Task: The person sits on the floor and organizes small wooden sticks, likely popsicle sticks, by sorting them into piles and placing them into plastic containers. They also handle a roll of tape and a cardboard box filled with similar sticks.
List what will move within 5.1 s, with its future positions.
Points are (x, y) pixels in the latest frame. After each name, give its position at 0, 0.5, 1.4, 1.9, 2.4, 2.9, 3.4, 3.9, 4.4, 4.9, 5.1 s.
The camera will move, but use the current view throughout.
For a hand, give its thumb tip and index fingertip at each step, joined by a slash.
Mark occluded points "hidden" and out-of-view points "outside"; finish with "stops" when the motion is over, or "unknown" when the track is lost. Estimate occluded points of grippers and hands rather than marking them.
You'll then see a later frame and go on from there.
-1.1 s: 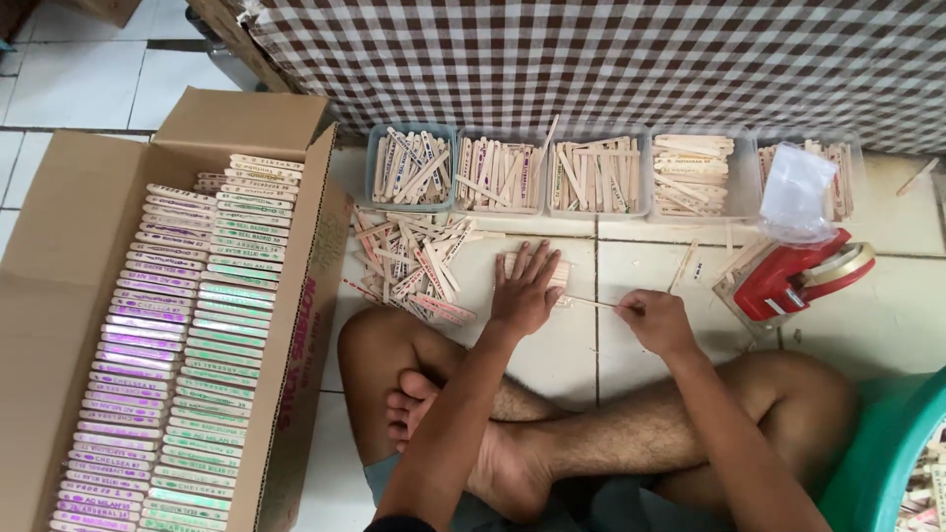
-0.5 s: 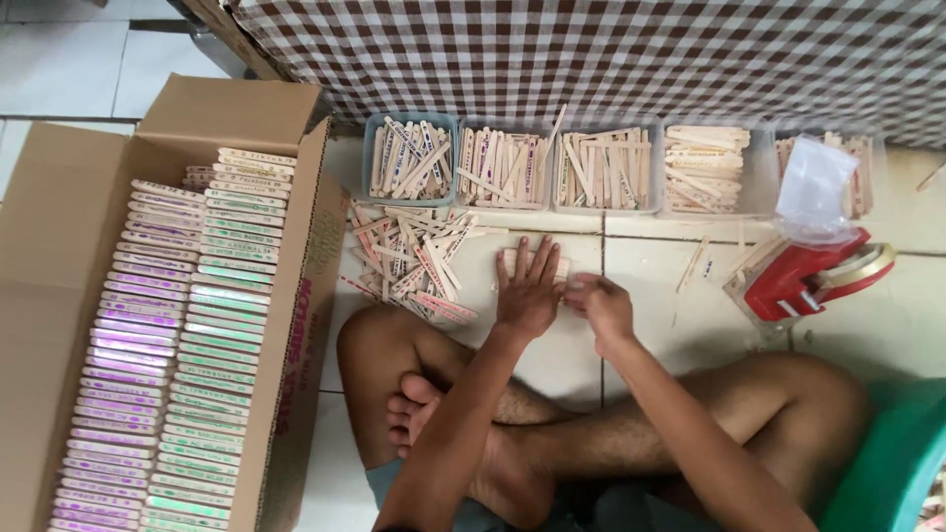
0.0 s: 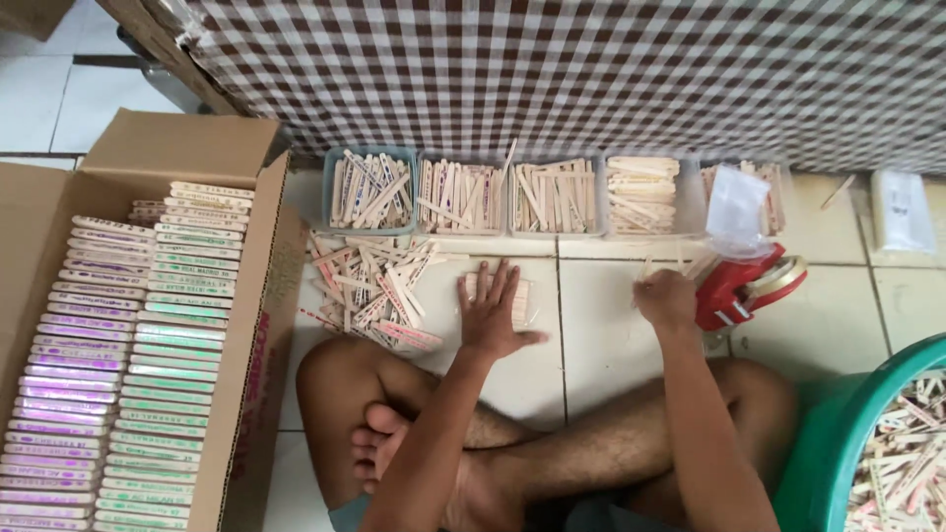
pink printed wooden stick: hidden hidden (505, 281) (477, 251) (540, 317) (535, 309) (539, 300) stops
left hand: (542, 339)/(516, 270) (536, 328)/(511, 272) (524, 309)/(514, 289) (513, 301)/(515, 274) (515, 296)/(516, 272) (525, 298)/(519, 277) stops
right hand: (643, 287)/(644, 291) (628, 270)/(628, 263) (504, 271)/(502, 261) (477, 264)/(477, 249) (550, 314)/(551, 311) (542, 312)/(540, 306) stops

